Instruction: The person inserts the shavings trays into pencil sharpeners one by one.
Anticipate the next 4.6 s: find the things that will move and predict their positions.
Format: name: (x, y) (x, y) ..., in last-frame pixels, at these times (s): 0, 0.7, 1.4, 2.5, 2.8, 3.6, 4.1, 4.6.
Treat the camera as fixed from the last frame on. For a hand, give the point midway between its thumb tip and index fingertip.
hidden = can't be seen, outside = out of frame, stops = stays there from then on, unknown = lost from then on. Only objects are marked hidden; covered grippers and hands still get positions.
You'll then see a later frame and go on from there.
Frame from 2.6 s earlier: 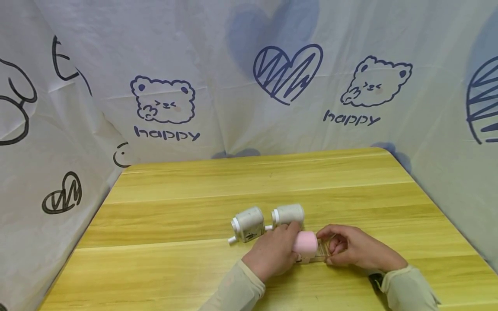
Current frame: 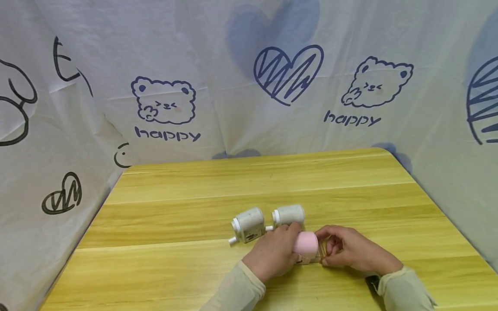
right hand: (313, 245) (312, 245) (311, 246) (309, 246) (309, 245) (305, 243) stops

